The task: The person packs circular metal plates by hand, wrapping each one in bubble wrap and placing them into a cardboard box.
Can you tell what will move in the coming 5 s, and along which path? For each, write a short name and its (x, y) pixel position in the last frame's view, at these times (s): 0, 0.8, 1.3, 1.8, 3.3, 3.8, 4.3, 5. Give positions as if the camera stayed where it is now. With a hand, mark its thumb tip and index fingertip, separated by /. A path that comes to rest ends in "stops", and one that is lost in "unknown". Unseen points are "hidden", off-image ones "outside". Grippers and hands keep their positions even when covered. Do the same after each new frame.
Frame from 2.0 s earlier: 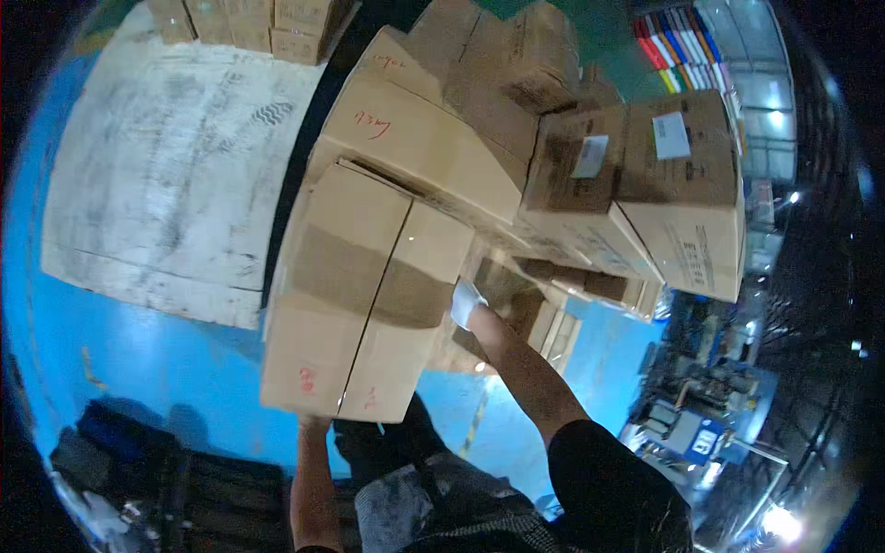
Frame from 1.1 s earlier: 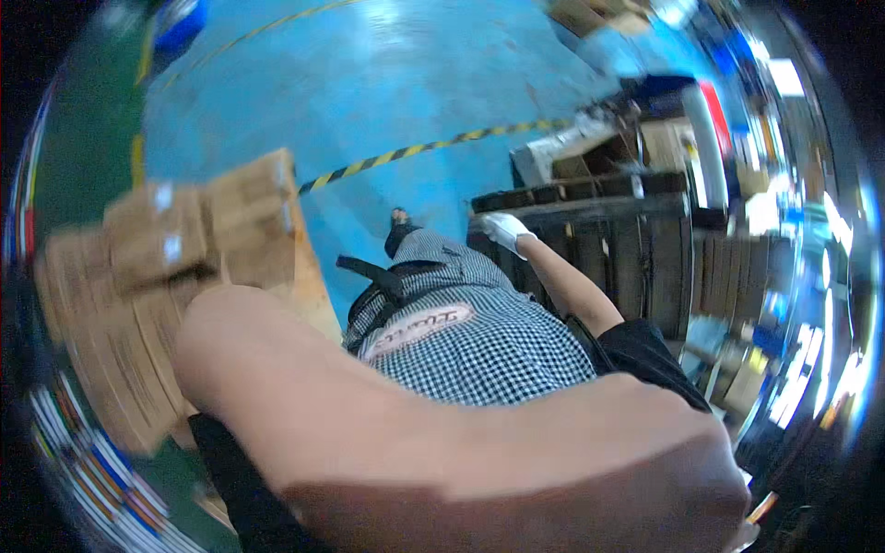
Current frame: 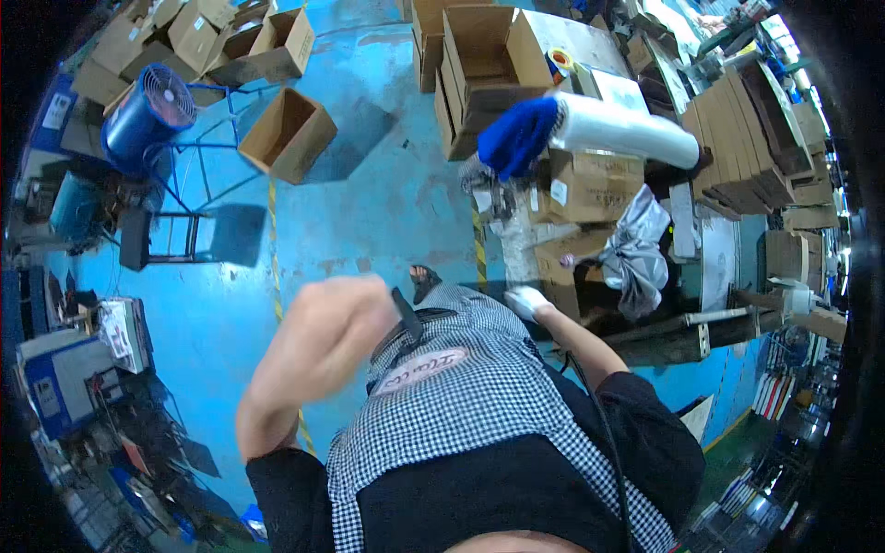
large open cardboard box: (495, 66) (499, 34) outside outside (639, 5) stops
round metal plate: hidden hidden hidden hidden (661, 2) (658, 5) outside outside
round metal plate: hidden hidden hidden hidden (668, 10) (666, 22) (649, 8) outside
left hand: (376, 318)/(362, 331) (431, 98)/(446, 98) (448, 12)/(458, 23) outside outside (656, 8)/(659, 12) outside/(635, 1) outside
right hand: (508, 297)/(511, 298) (453, 88)/(458, 94) outside outside (670, 10)/(673, 20) (661, 21)/(669, 28) (642, 7)/(650, 9) (656, 5)/(659, 15)

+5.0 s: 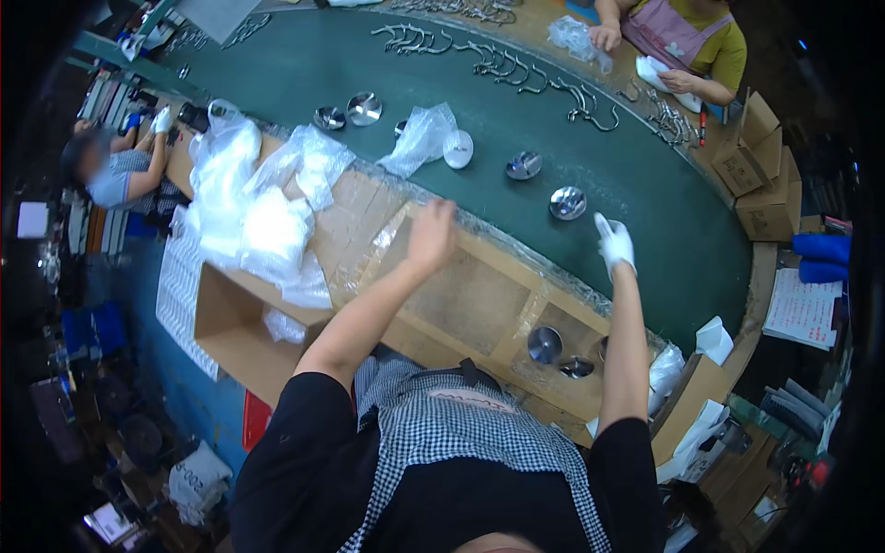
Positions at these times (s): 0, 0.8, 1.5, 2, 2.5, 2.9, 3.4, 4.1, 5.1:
round metal plate: (567, 203) (472, 265) (410, 283) (401, 287) (438, 304) (473, 288) (453, 280) hidden hidden
round metal plate: (523, 166) (523, 166) (523, 166) (523, 166) (523, 166) (523, 166) (555, 190) (424, 266) (430, 280)
bubble wrap pouch: (422, 138) (366, 241) (390, 265) (376, 287) (433, 299) (473, 286) (454, 277) hidden hidden
bubble wrap pouch: hidden hidden hidden hidden hidden (422, 301) (352, 253) (401, 255) (430, 301)
left hand: (457, 230)/(455, 204) (366, 273)/(372, 258) (388, 260)/(387, 249) (410, 282)/(406, 278) (452, 320)/(452, 316) (397, 322)/(403, 316) (355, 248)/(350, 245) (399, 260)/(400, 246) (335, 176)/(332, 175)
right hand: (597, 222)/(609, 227) (485, 272)/(484, 272) (424, 281)/(416, 270) (418, 285)/(424, 279) (455, 294)/(452, 280) (481, 284)/(480, 283) (560, 199)/(576, 210) (431, 267)/(426, 268) (440, 276)/(451, 244)

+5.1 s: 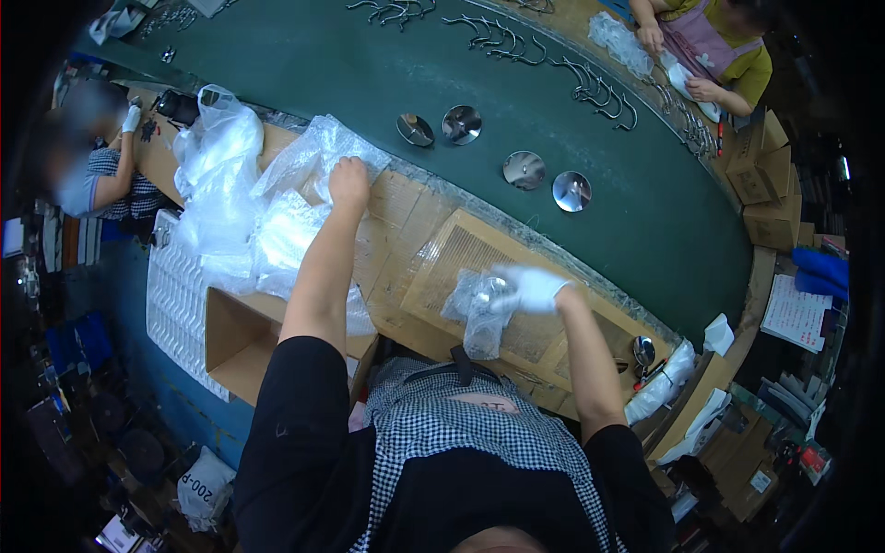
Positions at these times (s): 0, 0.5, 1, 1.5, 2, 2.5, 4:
round metal plate: (571, 191) (571, 191) (571, 191) (571, 191) (592, 211) (520, 290) (554, 310)
round metal plate: (524, 170) (522, 188) (491, 238) (502, 248) (492, 253) hidden hidden
bubble wrap pouch: (353, 152) (388, 173) (473, 216) (498, 246) (493, 253) hidden hidden
bubble wrap pouch: hidden hidden (422, 237) (422, 237) (395, 223) (478, 242) (495, 273)
left hand: (358, 167)/(354, 166) (386, 174)/(382, 165) (470, 232)/(469, 226) (461, 265)/(465, 254) (398, 239)/(394, 237) (462, 234)/(466, 230) (469, 264)/(462, 261)
right hand: (498, 287)/(503, 251) (527, 189)/(533, 186) (483, 227)/(486, 226) (510, 243)/(509, 228) (589, 200)/(596, 202) (494, 250)/(478, 248) (521, 256)/(504, 255)

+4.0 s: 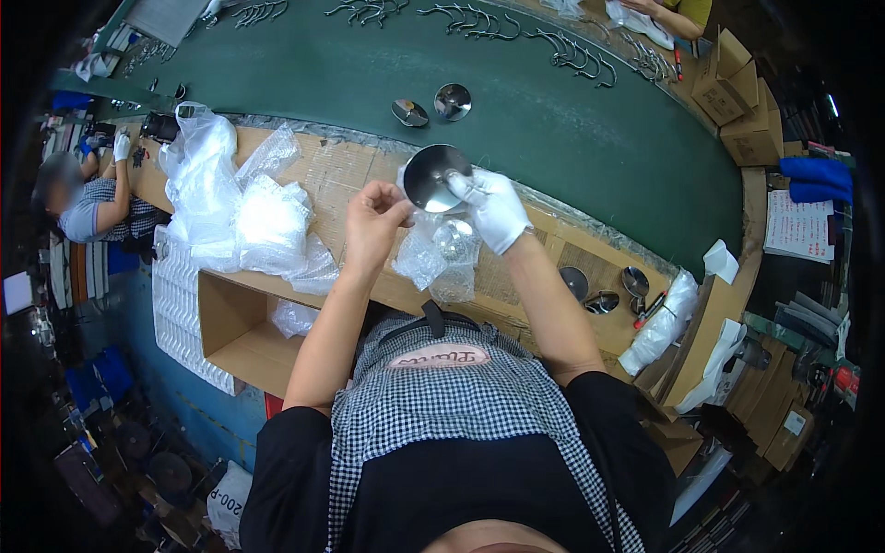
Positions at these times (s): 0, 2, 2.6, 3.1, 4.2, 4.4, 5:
round metal plate: (437, 178) (456, 175) hidden hidden hidden hidden hidden
round metal plate: (409, 112) (409, 112) (409, 112) (409, 112) (409, 112) (466, 122) (446, 192)
bubble wrap pouch: (412, 187) (450, 173) hidden hidden hidden hidden hidden
bubble wrap pouch: hidden (360, 289) (397, 243) (402, 221) (414, 203) (395, 182) (413, 195)
left hand: (406, 198)/(399, 196) (375, 269)/(361, 245) (370, 233)/(387, 243) (338, 218)/(344, 211) (403, 212)/(393, 208) (396, 190)/(384, 185) (399, 183)/(402, 185)
right hand: (451, 178)/(438, 183) (447, 172)/(441, 163) (395, 227)/(403, 225) (444, 204)/(436, 187) (471, 145)/(467, 156) (473, 135)/(463, 146) (451, 198)/(447, 202)

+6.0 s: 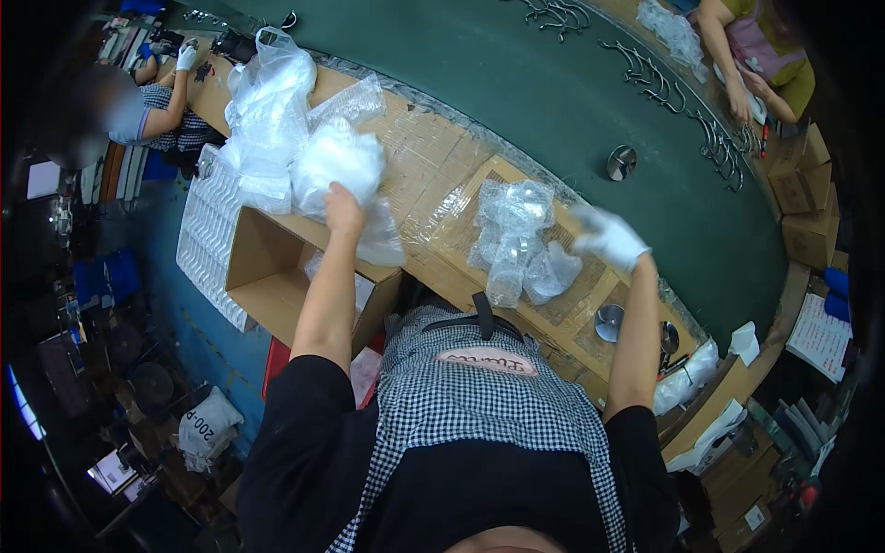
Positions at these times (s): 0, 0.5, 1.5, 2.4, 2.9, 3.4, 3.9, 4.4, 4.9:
round metal plate: (610, 322) (610, 322) (610, 322) (610, 322) (610, 322) (609, 330) (556, 254) (567, 261) (588, 300)
round metal plate: (621, 163) (614, 174) (512, 250) (532, 275) (551, 266) (538, 279) hidden hidden hidden
bubble wrap pouch: hidden (388, 197) (500, 234) (525, 275) (551, 263) (538, 276) hidden hidden hidden
bubble wrap pouch: hidden (452, 197) (452, 197) (452, 197) (444, 194) (463, 205) (526, 227) (563, 257) (589, 301)
stack of bubble wrap pouches: (339, 166) (401, 126) stops
left hand: (365, 204)/(339, 182) (404, 198)/(389, 188) (526, 260)/(533, 260) (527, 276)/(534, 274) (442, 232)/(441, 217) (458, 213)/(451, 209) (514, 232)/(515, 224) (564, 289)/(570, 280) (395, 162)/(381, 152)
right hand: (583, 235)/(579, 215) (622, 175)/(628, 172) (505, 248)/(514, 240) (548, 282)/(552, 266) (534, 276)/(545, 268) (608, 328)/(620, 322) (546, 244)/(533, 245) (553, 249)/(560, 238) (582, 300)/(585, 281)

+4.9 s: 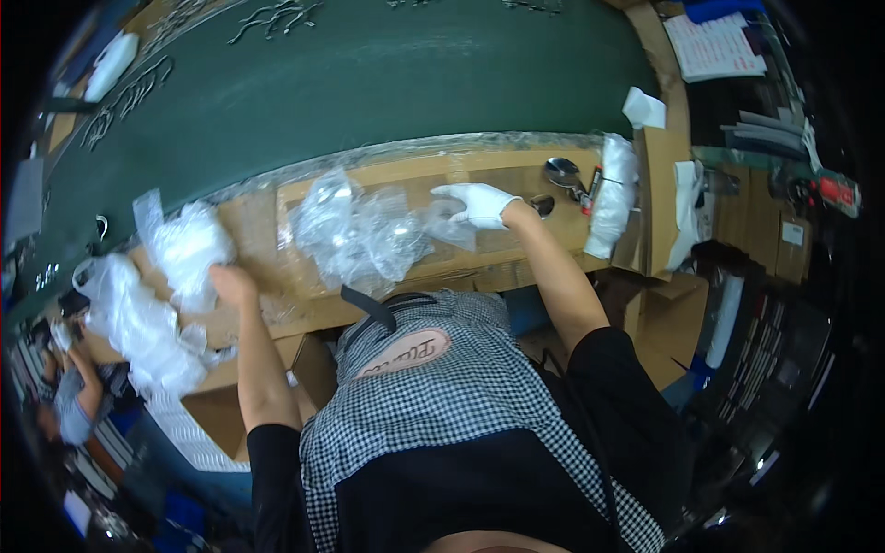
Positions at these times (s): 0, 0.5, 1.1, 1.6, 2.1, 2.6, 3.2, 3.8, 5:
round metal plate: (541, 206) (522, 196) (338, 225) (376, 213) (457, 196) hidden hidden hidden hidden
round metal plate: (560, 171) (560, 171) (560, 171) (560, 171) (560, 171) (560, 171) (474, 151) (435, 159) (411, 197)
bubble wrap pouch: (449, 221) (461, 207) (461, 207) (461, 207) hidden hidden hidden hidden hidden
bubble wrap pouch: hidden (260, 248) (305, 237) (365, 203) (455, 191) hidden hidden hidden hidden
bubble wrap pouch: hidden hidden hidden hidden hidden (472, 169) (413, 141) (415, 167) (397, 198)
left hand: (235, 260)/(220, 263) (262, 249)/(257, 250) (343, 246)/(343, 238) (367, 225)/(369, 219) (419, 211)/(419, 191) (454, 182)/(448, 184) (388, 153)/(387, 148) (427, 185)/(432, 170) (438, 217)/(440, 210)
right hand: (457, 216)/(447, 197) (518, 187)/(522, 183) (344, 225)/(354, 220) (374, 216)/(384, 214) (446, 225)/(456, 216) (489, 216)/(490, 207) (499, 147)/(479, 133) (445, 155)/(459, 158) (425, 174)/(424, 164)

